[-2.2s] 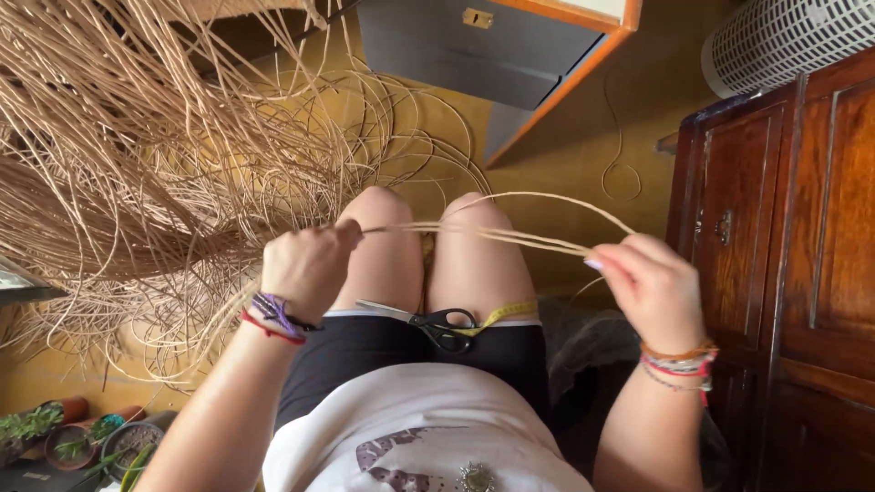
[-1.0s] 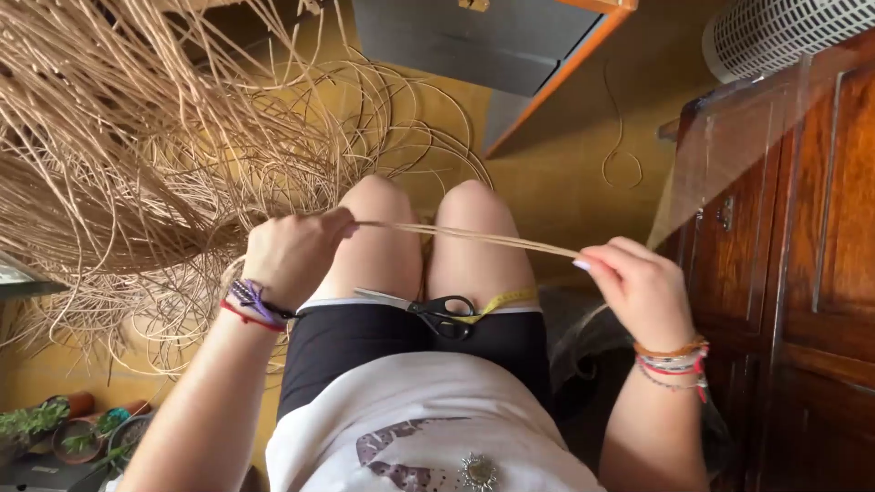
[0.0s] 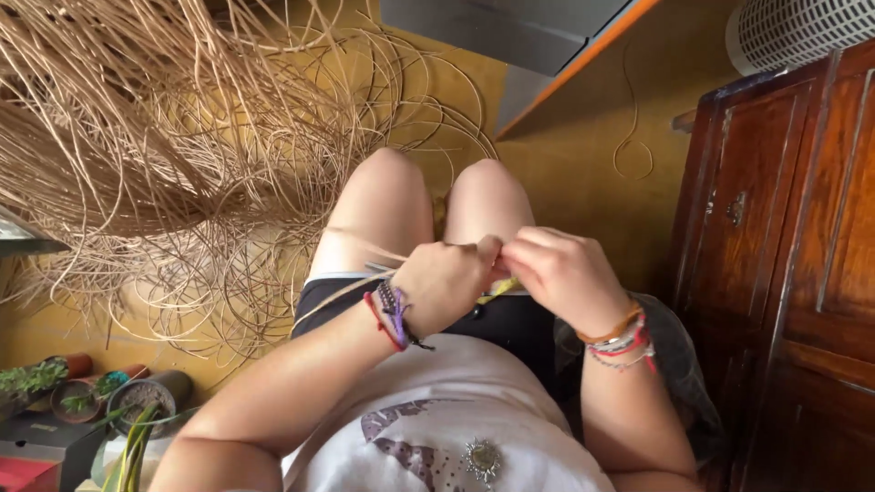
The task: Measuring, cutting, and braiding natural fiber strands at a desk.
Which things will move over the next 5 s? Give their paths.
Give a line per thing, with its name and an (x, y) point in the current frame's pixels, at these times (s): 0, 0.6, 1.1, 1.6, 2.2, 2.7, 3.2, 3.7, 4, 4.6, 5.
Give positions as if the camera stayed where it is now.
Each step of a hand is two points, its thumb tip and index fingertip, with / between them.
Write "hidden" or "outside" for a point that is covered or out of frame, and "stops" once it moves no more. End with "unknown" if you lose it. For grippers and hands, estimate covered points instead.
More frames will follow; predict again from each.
bunch of tan fiber strands: (495, 260) (486, 234) (454, 214) (444, 201) (440, 207) (477, 254) (442, 195) (478, 236) (475, 201) (477, 202) (449, 181)
black-handled scissors: (454, 291) (454, 291) (433, 285) (445, 278) (497, 280) (495, 272) (476, 284) (458, 304) stops
left hand: (497, 272)/(485, 264) (477, 250)/(467, 246) (435, 232)/(427, 236) (430, 213)/(424, 232) (425, 215)/(429, 249) (471, 267)/(471, 292) (436, 208)/(446, 234) (478, 248)/(482, 270) (477, 212)/(478, 222) (480, 215)/(474, 227) (371, 147)/(409, 163)
right hand: (505, 259)/(511, 264) (498, 235)/(497, 221) (442, 290)/(442, 279) (476, 286)/(464, 275) (500, 335)/(485, 287) (488, 317)/(481, 287) (496, 309)/(486, 270) (478, 253)/(495, 227) (483, 228)/(468, 239) (447, 256)/(428, 263) (516, 186)/(514, 179)

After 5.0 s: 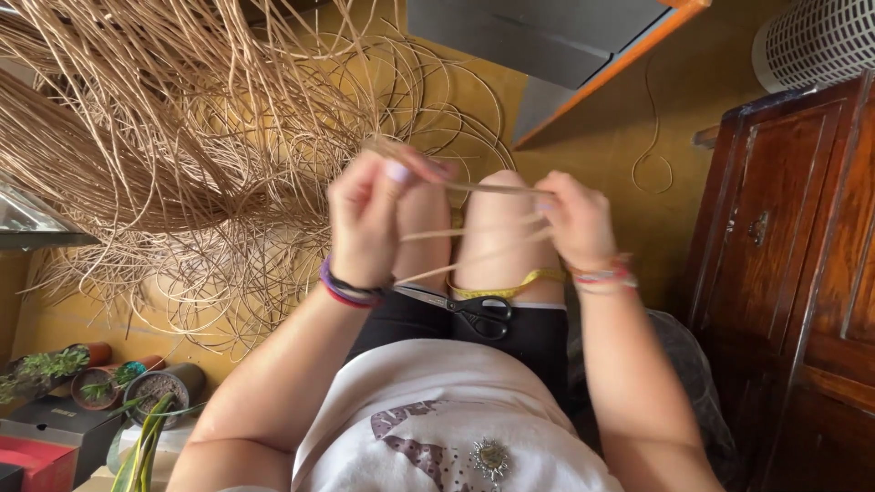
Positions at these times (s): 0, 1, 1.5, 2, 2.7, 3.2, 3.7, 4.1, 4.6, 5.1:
bunch of tan fiber strands: (472, 191) (496, 222) (521, 250) (533, 281) (530, 255) (525, 282) (508, 267) (507, 231) (512, 239) (522, 250)
left hand: (400, 158)/(436, 174) (367, 200)/(353, 201) (448, 232)/(440, 237) (514, 289)/(540, 276) (472, 264)/(487, 245) (554, 302)/(527, 284) (474, 251)/(480, 239) (376, 206)/(350, 218) (390, 263)/(414, 241) (497, 274)/(513, 260)
right hand: (537, 198)/(535, 190) (646, 266)/(643, 283) (622, 284)/(617, 291) (571, 287)/(573, 294) (612, 280)/(611, 287) (552, 292)/(578, 302) (582, 289)/(582, 293) (668, 282)/(671, 304) (618, 266)/(617, 277) (589, 270)/(583, 272)

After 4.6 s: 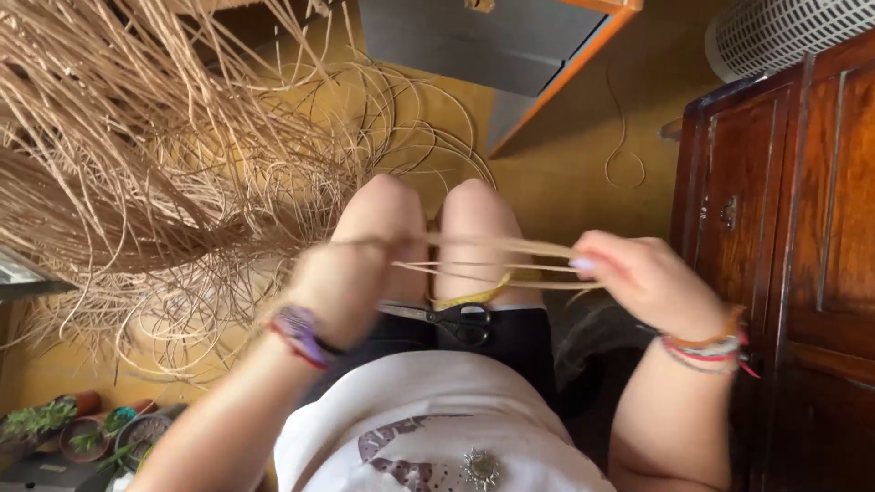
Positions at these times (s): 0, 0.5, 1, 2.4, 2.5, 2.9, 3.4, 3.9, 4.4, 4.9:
bunch of tan fiber strands: (479, 246) (488, 255) (508, 279) (459, 242) (453, 236) (468, 266) (487, 278) (447, 230) (445, 231) (480, 281)
black-handled scissors: (444, 320) (444, 320) (444, 320) (444, 320) (444, 320) (444, 320) (444, 320) (439, 319) (502, 293) (513, 270)
left hand: (363, 281)/(386, 257) (466, 281)/(482, 266) (532, 315)/(521, 235) (373, 255)/(377, 242) (364, 241)/(348, 245) (423, 261)/(442, 267) (487, 285)/(477, 275) (431, 243)/(428, 269) (426, 250)/(418, 262) (469, 304)/(483, 325)
right hand: (580, 262)/(581, 273) (554, 268)/(549, 272) (518, 286)/(538, 290) (564, 272)/(559, 271) (559, 271)/(555, 269) (526, 280)/(519, 270) (511, 275)/(493, 262) (473, 331)/(456, 301) (505, 335)/(481, 306) (531, 305)/(475, 297)

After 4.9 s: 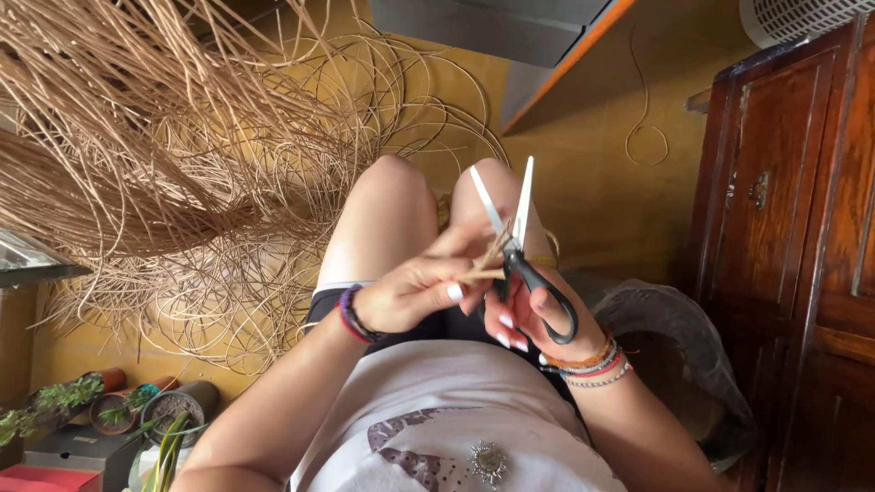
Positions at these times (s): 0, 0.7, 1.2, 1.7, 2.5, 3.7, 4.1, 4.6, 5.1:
bunch of tan fiber strands: (483, 268) (412, 179) (430, 170) (490, 186) (436, 172) (457, 197) (499, 246) (488, 266) (471, 212)
black-handled scissors: (515, 260) (448, 314) stops
left hand: (471, 293)/(486, 314) (401, 206)/(411, 236) (425, 198)/(453, 189) (491, 210)/(507, 239) (398, 206)/(424, 224) (315, 208)/(300, 218) (428, 271)/(452, 250) (503, 321)/(515, 227) (312, 199)/(297, 205)
right hand: (538, 292)/(479, 283) (478, 327)/(469, 307) (497, 235)/(485, 248) (467, 243)/(469, 251) (525, 156)/(526, 161) (625, 260)/(627, 264) (592, 277)/(595, 276) (530, 275)/(547, 276) (655, 243)/(659, 253)

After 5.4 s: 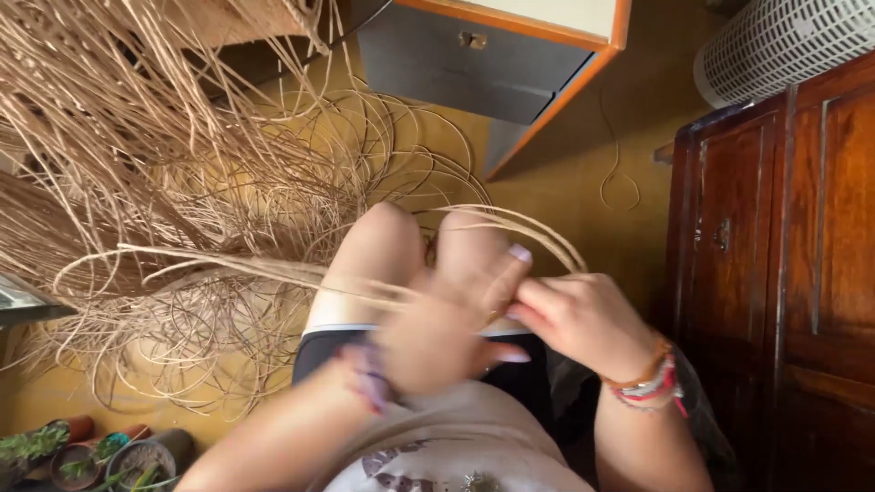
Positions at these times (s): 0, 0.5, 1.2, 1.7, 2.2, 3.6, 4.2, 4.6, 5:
bunch of tan fiber strands: (479, 301) (472, 253) (475, 288) (477, 253) (498, 288) (453, 293) (473, 268) (494, 304) (465, 301)
left hand: (512, 357)/(525, 261) (330, 262)/(354, 242) (416, 276)/(432, 250) (350, 248)/(335, 257) (483, 303)/(472, 297) (381, 307)/(388, 300) (351, 260)/(345, 259) (479, 321)/(460, 291) (472, 334)/(444, 259)
right hand: (511, 308)/(533, 309) (598, 291)/(602, 290) (548, 295)/(555, 295) (623, 280)/(628, 287) (533, 293)/(542, 291) (526, 298)/(527, 297) (615, 305)/(618, 312) (535, 312)/(535, 308) (515, 311)/(514, 304)

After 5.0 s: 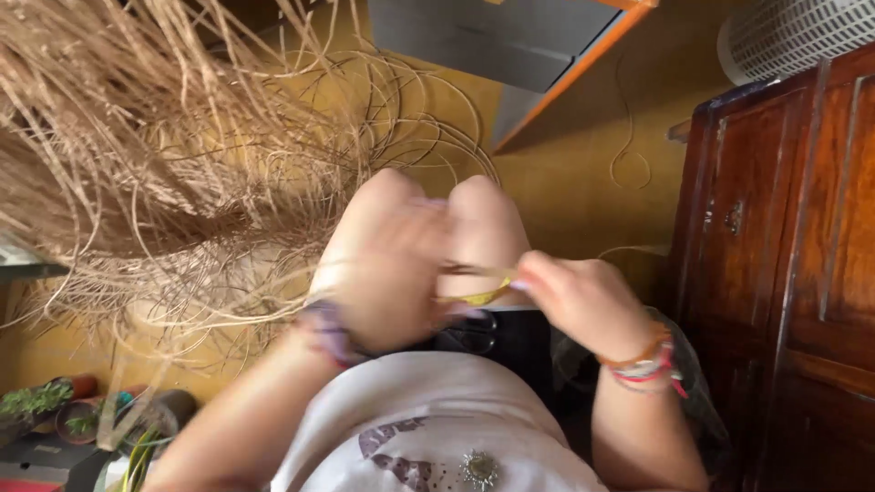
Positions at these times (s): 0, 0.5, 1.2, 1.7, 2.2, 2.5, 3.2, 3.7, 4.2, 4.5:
bunch of tan fiber strands: (472, 271) (459, 259) (463, 276) (480, 279) (441, 226) (420, 210) (455, 252) (391, 196) (422, 204) (400, 196)
black-handled scissors: (465, 329) (465, 329) (465, 329) (465, 329) (438, 326) (488, 318) (485, 279) (446, 327) (435, 313) (435, 313)
left hand: (480, 304)/(453, 226) (365, 302)/(367, 281) (426, 284)/(422, 267) (499, 291)/(490, 246) (432, 240)/(423, 249) (413, 226)/(413, 242) (450, 265)/(445, 296) (394, 201)/(400, 231) (416, 214)/(419, 243) (400, 205)/(409, 231)
right hand: (524, 283)/(522, 276) (541, 284)/(542, 281) (501, 286)/(496, 280) (499, 279)/(496, 273) (467, 336)/(447, 306) (486, 348)/(481, 309) (484, 308)/(474, 308) (477, 351)/(469, 307) (452, 258)/(473, 219) (469, 250)/(474, 242)

